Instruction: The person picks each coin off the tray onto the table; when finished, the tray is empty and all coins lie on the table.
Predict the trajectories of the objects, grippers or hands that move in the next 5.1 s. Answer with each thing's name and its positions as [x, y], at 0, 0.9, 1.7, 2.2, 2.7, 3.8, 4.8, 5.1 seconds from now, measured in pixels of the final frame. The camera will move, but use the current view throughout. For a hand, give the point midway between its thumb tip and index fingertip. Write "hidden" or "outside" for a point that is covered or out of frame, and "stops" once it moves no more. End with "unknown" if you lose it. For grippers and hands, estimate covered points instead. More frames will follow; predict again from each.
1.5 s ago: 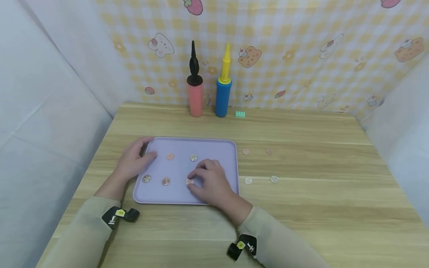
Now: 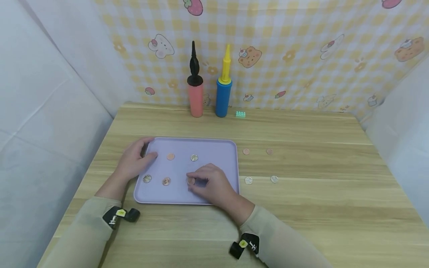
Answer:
copper coin: [191, 181] [191, 183] [209, 181] [239, 181] [272, 180] [294, 181] hidden hidden
right hand: [184, 184] [185, 185] [204, 183] [233, 184] [268, 183] [293, 183] stops

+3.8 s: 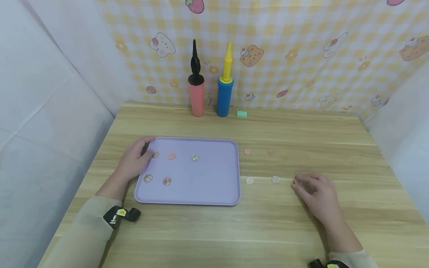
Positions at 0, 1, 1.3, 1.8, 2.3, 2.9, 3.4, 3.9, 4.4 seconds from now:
silver coin: [194, 157] [194, 157] [194, 157] [194, 157] [194, 157] [194, 157] [194, 157] [198, 165] [199, 167]
right hand: [294, 184] [294, 185] [294, 184] [290, 176] [248, 164] [204, 161] [191, 160] [194, 165] [196, 168]

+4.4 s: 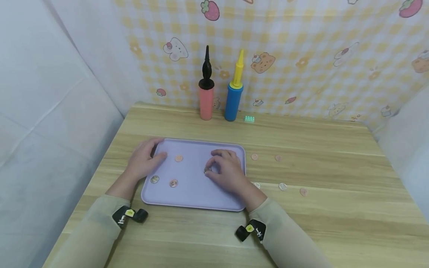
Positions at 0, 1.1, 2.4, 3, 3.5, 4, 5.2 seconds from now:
silver coin: [206, 170] [208, 167] [285, 153] [298, 160] hidden hidden [301, 161]
right hand: [203, 172] [202, 168] [279, 155] [297, 161] [297, 161] [298, 157] [209, 169]

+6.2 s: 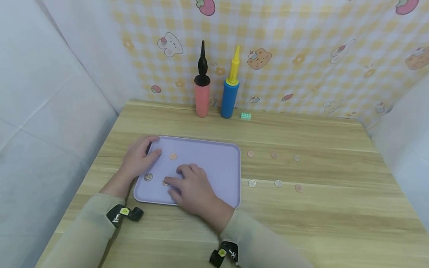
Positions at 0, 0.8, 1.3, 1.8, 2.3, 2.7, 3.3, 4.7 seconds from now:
shiny copper coin: [166, 182] [167, 192] [169, 193] [169, 190] [170, 187] [172, 188] hidden [293, 148]
right hand: [163, 186] [163, 192] [165, 195] [161, 197] [163, 188] [166, 189] [191, 182] [290, 148]

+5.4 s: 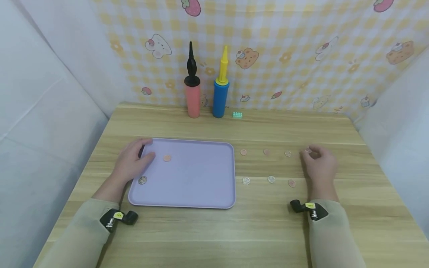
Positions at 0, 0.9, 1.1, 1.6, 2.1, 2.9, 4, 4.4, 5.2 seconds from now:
right hand: [306, 149] [311, 152] [312, 152] [313, 150] [285, 147] [220, 163] [183, 170] [165, 161] [162, 165]

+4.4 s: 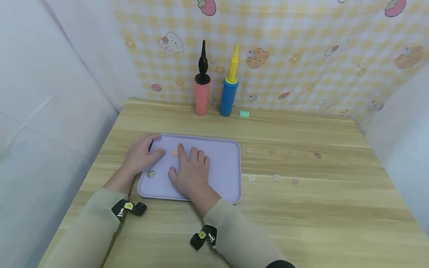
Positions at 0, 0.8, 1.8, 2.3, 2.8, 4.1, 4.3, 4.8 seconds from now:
pale copper coin: [175, 153] [176, 154] [175, 168] [173, 168] [174, 168] [183, 158] [202, 151] [245, 144]
right hand: [173, 156] [170, 160] [170, 168] [166, 169] [169, 170] [178, 158] [196, 151] [240, 145]

